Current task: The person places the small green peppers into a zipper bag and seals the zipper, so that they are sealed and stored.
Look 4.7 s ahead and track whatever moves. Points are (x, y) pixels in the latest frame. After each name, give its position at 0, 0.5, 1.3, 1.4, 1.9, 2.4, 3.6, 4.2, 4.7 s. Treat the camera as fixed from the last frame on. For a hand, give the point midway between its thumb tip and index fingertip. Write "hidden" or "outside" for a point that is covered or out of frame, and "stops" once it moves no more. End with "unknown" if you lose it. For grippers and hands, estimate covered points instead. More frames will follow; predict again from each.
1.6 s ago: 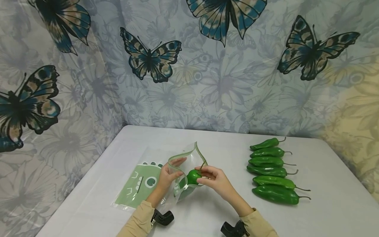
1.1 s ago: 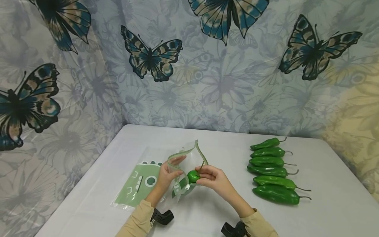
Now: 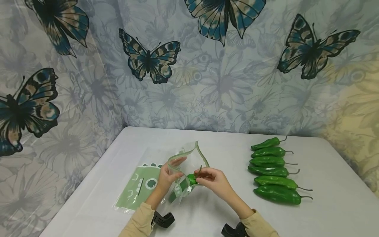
green pepper: (182, 186) (181, 188) (177, 190) stops
right hand: (201, 177) (200, 177) (195, 181) (195, 182) (199, 176) (214, 176) (263, 183) (286, 184) (295, 190)

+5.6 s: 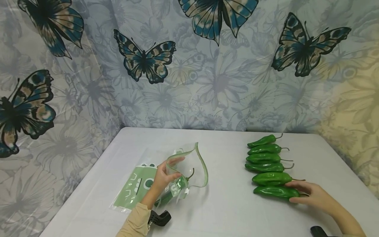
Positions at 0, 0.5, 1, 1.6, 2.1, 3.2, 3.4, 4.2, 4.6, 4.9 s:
dark green pepper: (277, 192) (278, 192) (277, 189) (272, 184) (268, 180) (252, 167) (248, 165) (227, 157) (226, 158) (220, 159)
right hand: (294, 192) (296, 193) (297, 187) (293, 182) (290, 179) (276, 165) (271, 162) (248, 153) (243, 156) (236, 158)

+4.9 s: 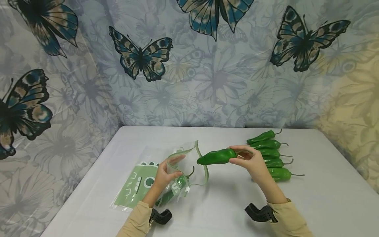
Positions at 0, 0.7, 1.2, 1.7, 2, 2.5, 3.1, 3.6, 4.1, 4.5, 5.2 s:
dark green pepper: (218, 157) (207, 162) (204, 163) (199, 166) (197, 164) (197, 166) (196, 168) (195, 169) (195, 170) (191, 172) (188, 171)
right hand: (235, 155) (225, 159) (222, 161) (218, 164) (217, 164) (215, 165) (212, 166) (211, 167) (210, 169) (205, 170) (201, 169)

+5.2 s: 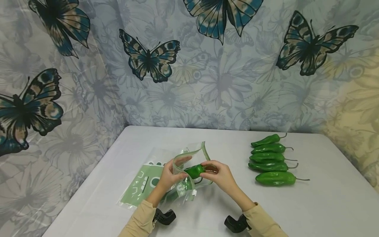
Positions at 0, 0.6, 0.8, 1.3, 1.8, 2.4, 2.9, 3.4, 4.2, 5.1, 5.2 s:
right hand: (206, 170) (204, 172) (201, 172) (198, 174) (197, 174) (198, 174) (207, 173) (220, 171) (259, 169) (290, 168) (291, 168)

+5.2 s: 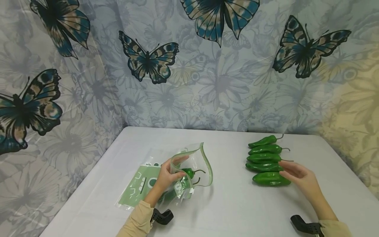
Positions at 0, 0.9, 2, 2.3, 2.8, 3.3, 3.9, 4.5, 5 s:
light green pepper: (272, 178) (272, 178) (270, 178) (269, 178) (267, 178) (266, 175) (267, 172) (261, 171) (260, 170)
right hand: (287, 168) (291, 174) (287, 180) (287, 181) (285, 181) (286, 176) (289, 172) (282, 169) (280, 168)

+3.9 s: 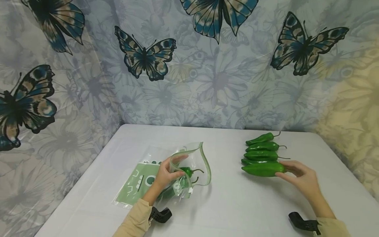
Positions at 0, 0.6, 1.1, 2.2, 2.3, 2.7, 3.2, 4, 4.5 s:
light green pepper: (264, 169) (259, 169) (258, 168) (255, 166) (253, 167) (250, 167) (243, 167) (232, 166) (221, 167)
right hand: (286, 170) (279, 166) (277, 165) (273, 165) (273, 165) (269, 165) (263, 164) (253, 162) (240, 163)

